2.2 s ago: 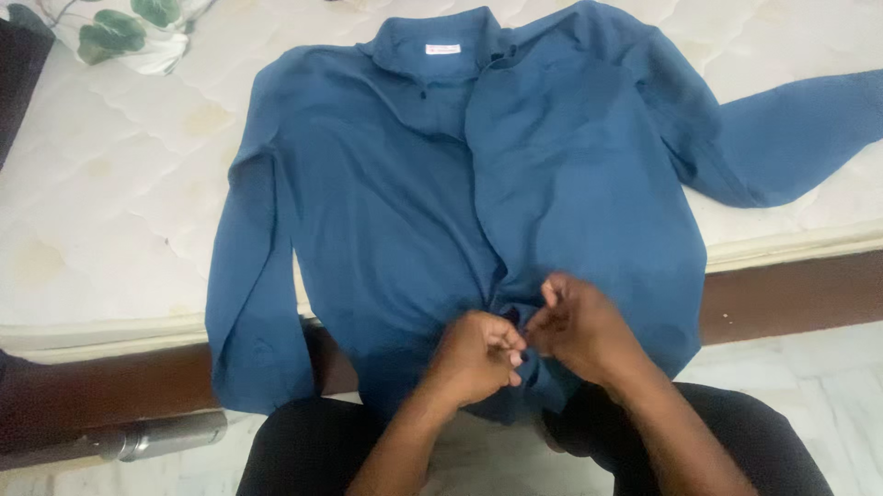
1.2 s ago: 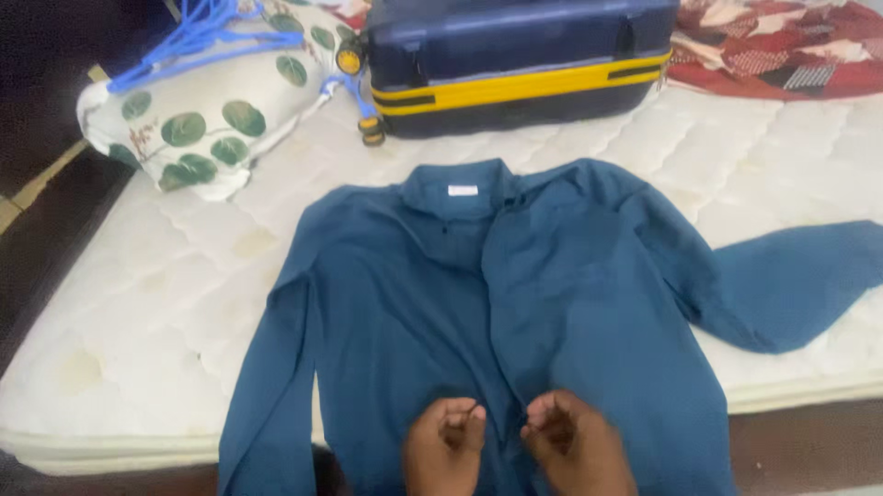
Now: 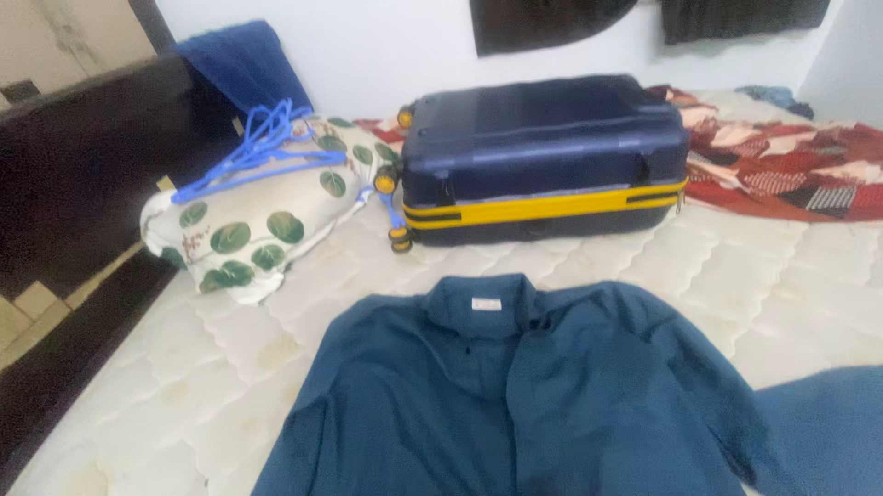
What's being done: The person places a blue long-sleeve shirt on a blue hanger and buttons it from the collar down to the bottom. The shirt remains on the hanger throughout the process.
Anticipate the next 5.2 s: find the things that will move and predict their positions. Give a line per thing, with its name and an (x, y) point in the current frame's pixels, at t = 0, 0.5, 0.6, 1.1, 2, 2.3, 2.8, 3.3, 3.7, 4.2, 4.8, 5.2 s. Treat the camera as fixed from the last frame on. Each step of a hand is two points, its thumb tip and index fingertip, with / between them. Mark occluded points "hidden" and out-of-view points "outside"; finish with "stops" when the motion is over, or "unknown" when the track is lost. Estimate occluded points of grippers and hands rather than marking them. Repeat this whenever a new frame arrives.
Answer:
blue long-sleeve shirt: (508, 427) (508, 427) (508, 427) (508, 427) (491, 375) (499, 386) (505, 385) (501, 420) (503, 410) (500, 396) (498, 398) (495, 424)
blue plastic hanger: (390, 209) (390, 209) (390, 209) (390, 209) (372, 195) (356, 201) (280, 200) (438, 295) (425, 326) (469, 303) (496, 293) (505, 304)
right hand: (517, 468)/(525, 460) (513, 448)/(521, 440) (515, 436)/(523, 426) (496, 363)/(503, 356) (496, 395)/(503, 397) (495, 398)/(504, 397) (494, 375)/(513, 361) (569, 386)/(572, 366) (625, 338)/(611, 321) (624, 315)/(614, 304) (525, 344)/(516, 307) (509, 363)/(504, 349)

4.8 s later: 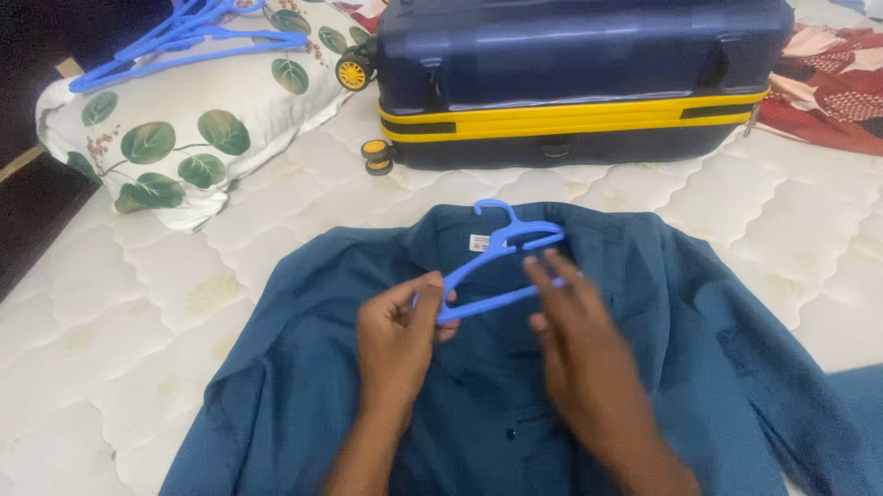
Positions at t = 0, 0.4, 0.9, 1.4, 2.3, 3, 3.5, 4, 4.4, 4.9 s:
blue long-sleeve shirt: (504, 393) (494, 406) (497, 404) (512, 404) (512, 416) outside outside outside outside outside
blue plastic hanger: (513, 248) (525, 264) (536, 258) (530, 257) (555, 219) (576, 287) (585, 471) (537, 306) (497, 304) (495, 343)
left hand: (431, 280)/(448, 283) (442, 285)/(404, 279) (449, 356)/(443, 338) (444, 324)/(438, 308) (385, 263)/(393, 222) outside outside (411, 327)/(402, 306) (419, 339)/(391, 317) (464, 354)/(449, 338)
right hand: (547, 322)/(540, 269) (521, 340)/(515, 320) (508, 337)/(509, 317) (602, 313)/(604, 297) (665, 269)/(647, 243) (801, 405)/(769, 341) outside/(738, 463) (726, 394)/(719, 373) (638, 352)/(638, 385) (588, 359)/(634, 325)

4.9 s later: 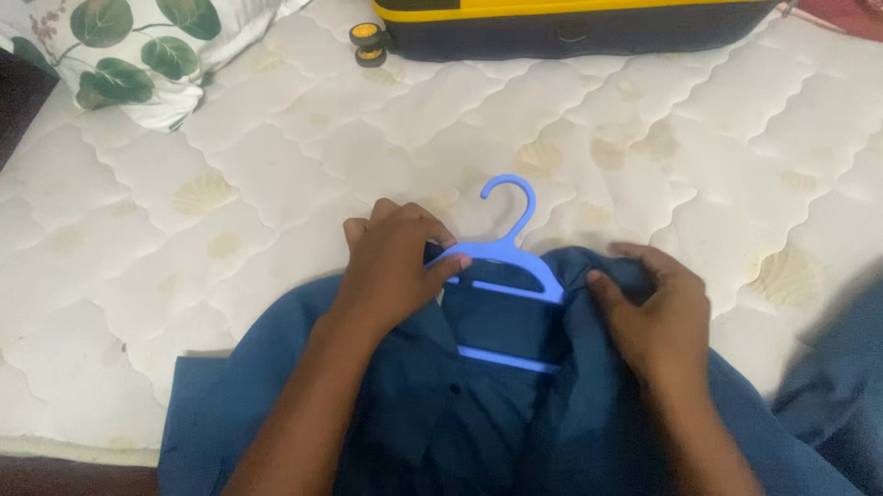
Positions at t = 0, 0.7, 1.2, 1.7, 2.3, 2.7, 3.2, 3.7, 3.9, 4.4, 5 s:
blue long-sleeve shirt: (497, 427) (493, 431) (497, 430) (485, 457) (482, 448) (491, 437) (492, 441) (489, 441) (490, 444) stops
blue plastic hanger: (497, 259) (490, 264) (483, 255) (476, 277) (466, 276) (469, 268) (465, 271) (464, 274) (468, 277) stops
left hand: (466, 270)/(450, 255) (431, 304)/(409, 288) (440, 361)/(441, 342) (477, 367)/(471, 362) (483, 347)/(480, 353) (482, 348)/(482, 352) (481, 352)/(475, 354) (487, 336)/(489, 346) stops
right hand: (589, 273)/(639, 239) (528, 364)/(545, 341) (565, 327)/(562, 350) (510, 368)/(533, 329) (513, 380)/(543, 329) (522, 348)/(540, 338) (519, 357)/(558, 327) (515, 351)/(559, 323) (509, 353)/(544, 320) (509, 352)/(538, 316) (509, 348)/(540, 314)

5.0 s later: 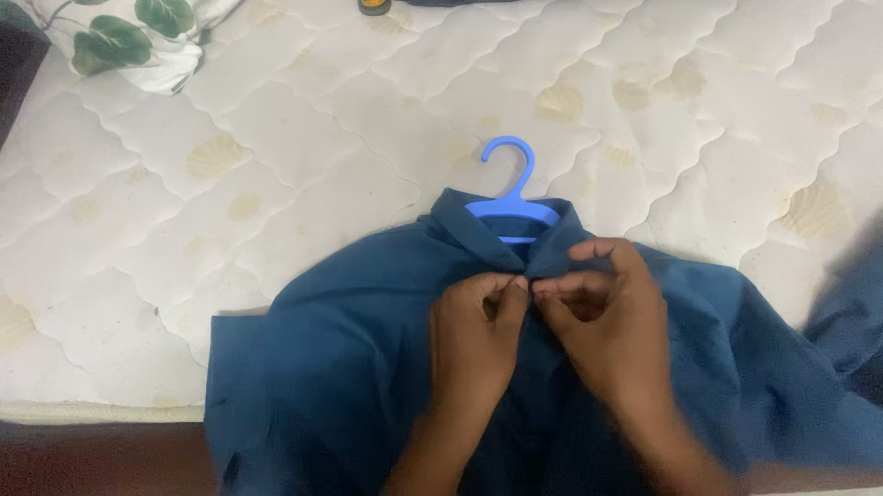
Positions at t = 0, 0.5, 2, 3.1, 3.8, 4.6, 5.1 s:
blue long-sleeve shirt: (531, 393) (530, 388) (549, 422) (536, 405) (540, 406) (543, 408) (546, 409)
left hand: (524, 279)/(523, 289) (513, 277)/(515, 288) (549, 398)/(538, 415) (553, 392)/(546, 394) (556, 385)/(544, 402) (547, 383)/(546, 392) (552, 384)/(540, 405)
right hand: (543, 290)/(574, 252) (541, 288)/(568, 252) (564, 380)/(567, 389) (563, 391)/(562, 391) (561, 380)/(555, 384) (560, 378)/(554, 390) (564, 379)/(570, 382)

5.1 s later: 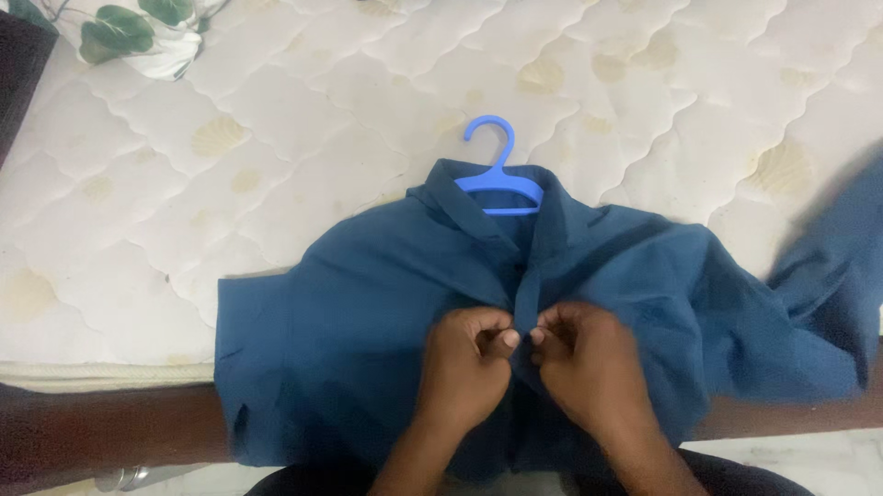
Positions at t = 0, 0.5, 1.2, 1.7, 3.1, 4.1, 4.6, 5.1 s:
blue long-sleeve shirt: (517, 355) (520, 353) (516, 341) (508, 340) (506, 342) (508, 344) (510, 343) (508, 336)
left hand: (521, 331)/(511, 350) (545, 344)/(523, 346) (508, 256)/(505, 257) (494, 245)/(495, 257) (523, 260)/(514, 266) (509, 258)/(506, 267) (516, 261)/(504, 269) (494, 235)/(494, 253)
right hand: (534, 330)/(540, 333) (549, 269)/(556, 294) (540, 277)/(536, 279) (559, 261)/(571, 267) (525, 273)/(524, 276) (526, 269)/(529, 266) (528, 272)/(525, 268) (545, 258)/(539, 252)

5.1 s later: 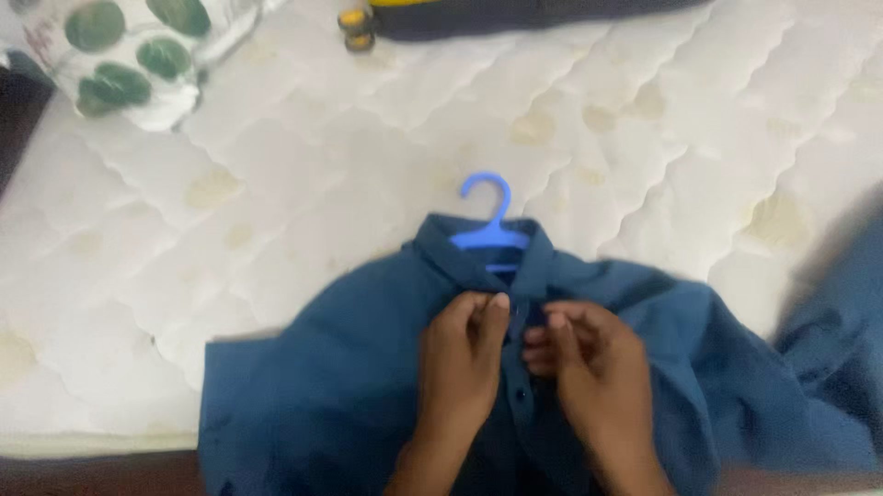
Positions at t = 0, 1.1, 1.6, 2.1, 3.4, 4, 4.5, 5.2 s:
blue long-sleeve shirt: (517, 406) (510, 421) (502, 343) (496, 336) (490, 324) (494, 322) stops
blue plastic hanger: (491, 238) (482, 229) (464, 138) (448, 131) stops
left hand: (502, 299)/(501, 316) (397, 365)/(361, 294) (370, 226)/(349, 189) (500, 313)/(493, 298) (512, 319)/(506, 323) (514, 319)/(517, 328) (519, 319)/(521, 328) (517, 315)/(514, 338)
right hand: (554, 320)/(547, 313) (580, 311)/(625, 250) (571, 198)/(607, 160) (529, 328)/(533, 308) (559, 322)/(565, 307) (544, 325)/(541, 322) (543, 326)/(533, 325) (538, 324)/(534, 325)

